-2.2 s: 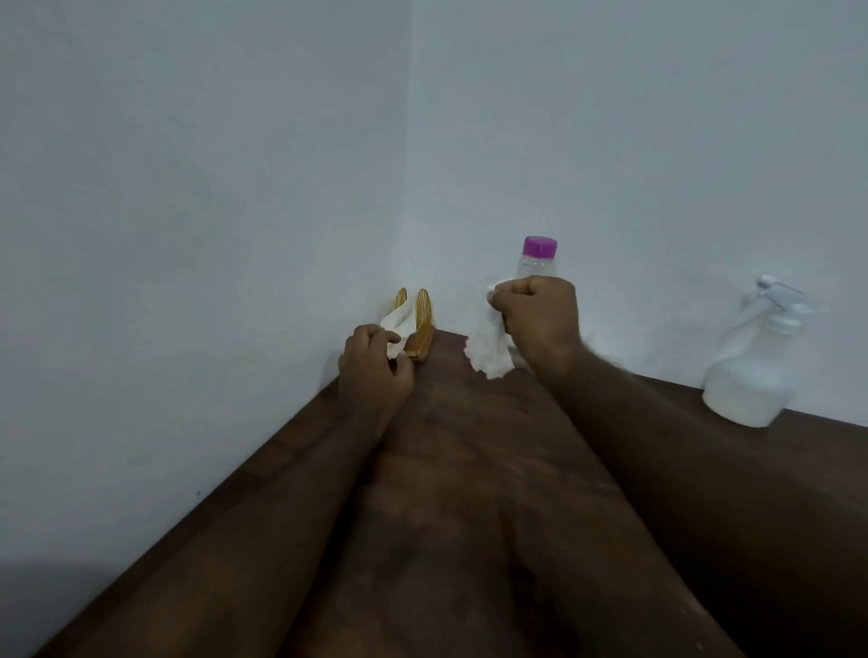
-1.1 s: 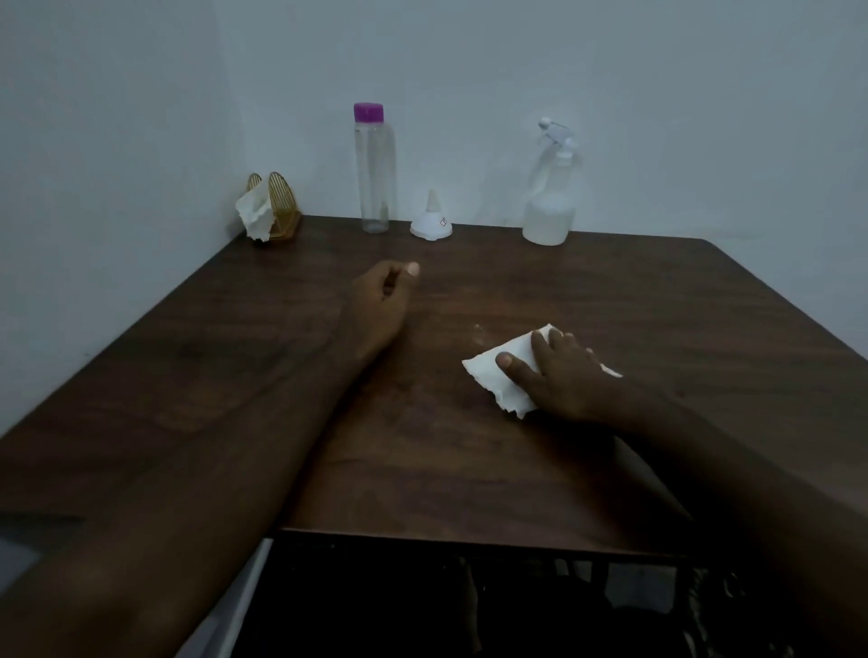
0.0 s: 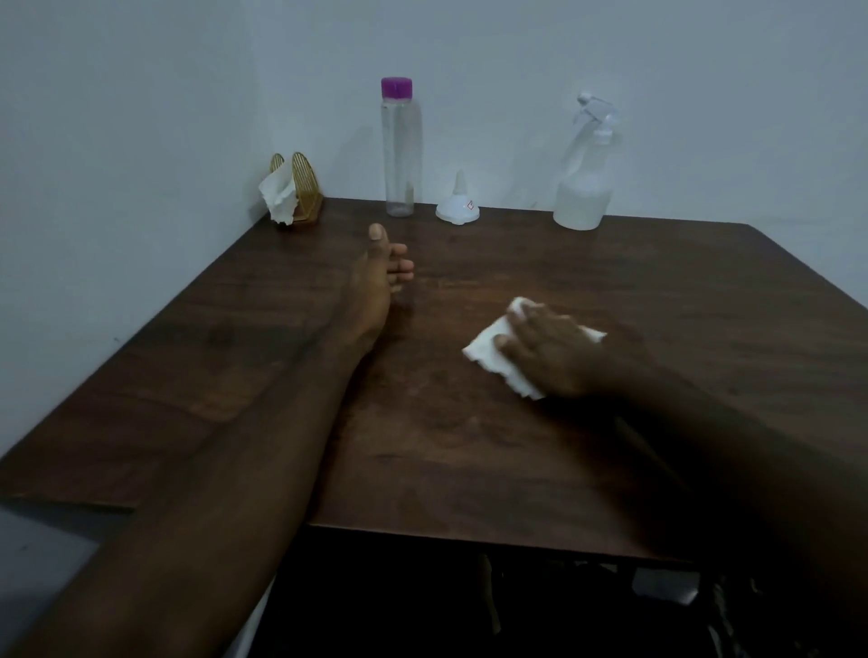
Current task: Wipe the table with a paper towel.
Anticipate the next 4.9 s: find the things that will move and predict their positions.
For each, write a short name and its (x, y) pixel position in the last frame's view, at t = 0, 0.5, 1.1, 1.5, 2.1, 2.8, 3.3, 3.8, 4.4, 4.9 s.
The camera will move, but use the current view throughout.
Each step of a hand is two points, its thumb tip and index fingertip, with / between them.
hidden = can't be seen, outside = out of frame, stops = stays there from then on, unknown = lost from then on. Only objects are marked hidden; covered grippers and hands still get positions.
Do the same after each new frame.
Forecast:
white paper towel: (522, 346) (672, 388) (636, 365) (528, 278) (583, 301) (463, 239) (495, 242) (375, 221) (376, 235) (476, 286)
left hand: (372, 223)/(413, 249) (451, 243)/(472, 267) (480, 253)/(501, 279) (436, 225)/(455, 246) (447, 222)/(467, 254) (420, 206)/(440, 217) (397, 205)/(413, 215) (317, 203)/(339, 212) (309, 205)/(330, 210) (341, 210)/(374, 236)
right hand: (503, 338)/(515, 307) (631, 387)/(668, 350) (584, 363)/(626, 330) (483, 288)/(512, 261) (508, 310)/(548, 284) (422, 257)/(425, 244) (451, 252)/(474, 235) (338, 233)/(353, 216) (335, 257)/(335, 235) (442, 306)/(450, 279)

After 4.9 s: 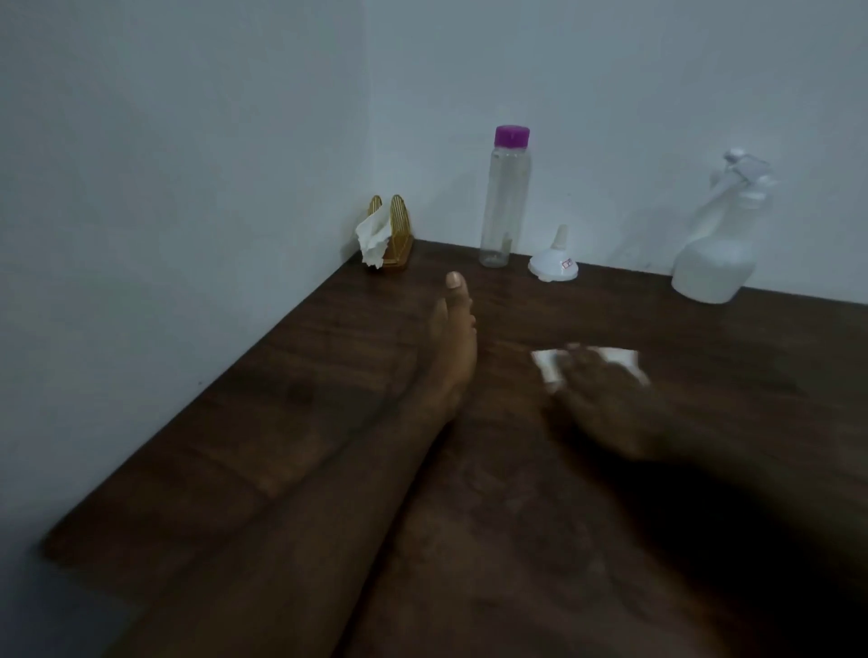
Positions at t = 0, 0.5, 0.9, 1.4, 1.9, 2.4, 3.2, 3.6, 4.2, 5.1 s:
white paper towel: (590, 366) (748, 495) (786, 467) (388, 374) (283, 544) (552, 525) outside (729, 384) (556, 315) (622, 428)
left hand: (450, 271)/(476, 297) (474, 351)/(504, 380) (438, 404)/(480, 416) (191, 366)/(255, 356) (231, 319)/(297, 337) (456, 365)/(485, 378) (708, 392)/(687, 444) (602, 314)/(597, 359) (518, 278)/(525, 301) (561, 324)/(555, 331)
right hand: (548, 387)/(555, 351) (720, 544)/(672, 444) (702, 470)/(724, 429) (352, 395)/(362, 359) (260, 603)/(247, 523) (512, 569)/(499, 485) (834, 623)/(819, 527) (668, 378)/(694, 355) (532, 329)/(545, 308) (572, 444)/(593, 397)

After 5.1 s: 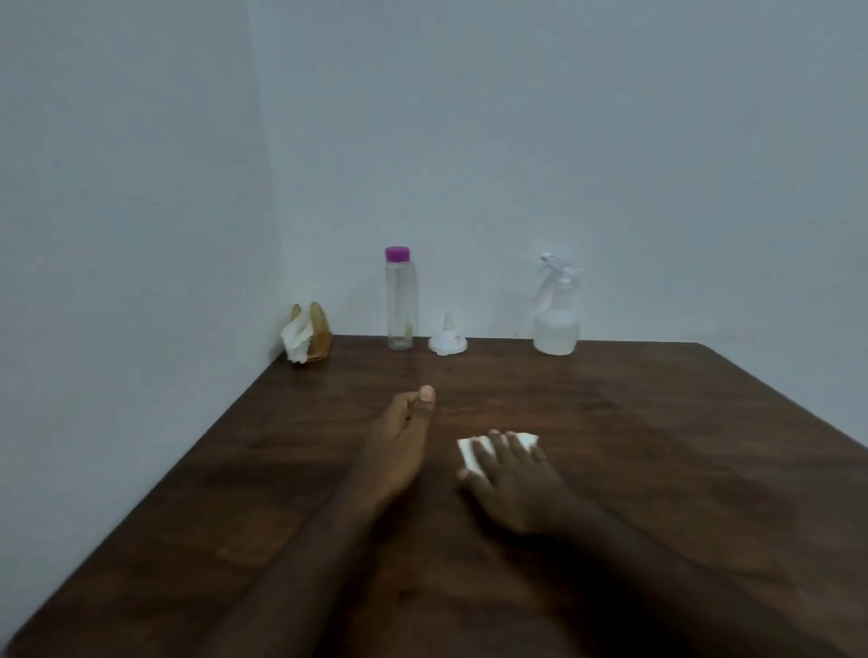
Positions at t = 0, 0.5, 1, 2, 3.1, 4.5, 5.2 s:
white paper towel: (496, 452) (342, 405) (360, 369) (350, 463) (692, 486) (507, 474) (577, 419)
left hand: (427, 381)/(431, 388) (332, 409)/(337, 414) (362, 388)/(358, 384) (370, 358)/(364, 393) (526, 464)/(525, 494) (479, 414)/(485, 434) (556, 399)/(560, 383)
right hand: (462, 470)/(476, 435) (322, 435)/(322, 397) (344, 383)/(346, 366) (342, 483)/(332, 458) (662, 498)/(661, 464) (539, 486)/(522, 461) (590, 418)/(598, 389)

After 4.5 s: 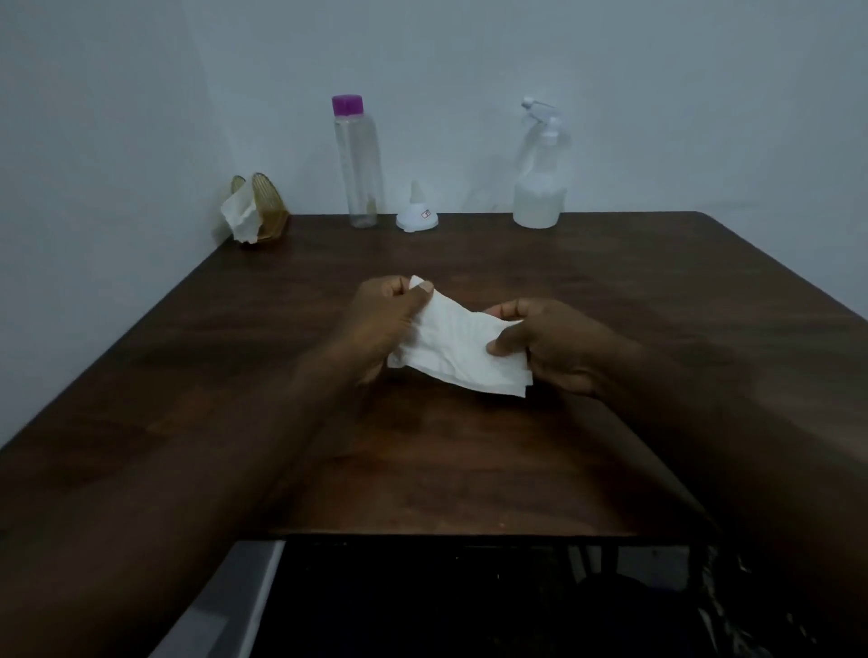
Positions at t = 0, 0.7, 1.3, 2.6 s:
white paper towel: (458, 343) (546, 290) outside (860, 657)
left hand: (428, 281)/(436, 302) (525, 268)/(533, 252) outside (814, 635)/(811, 644)
right hand: (493, 354)/(477, 330) (560, 288)/(575, 258) outside outside

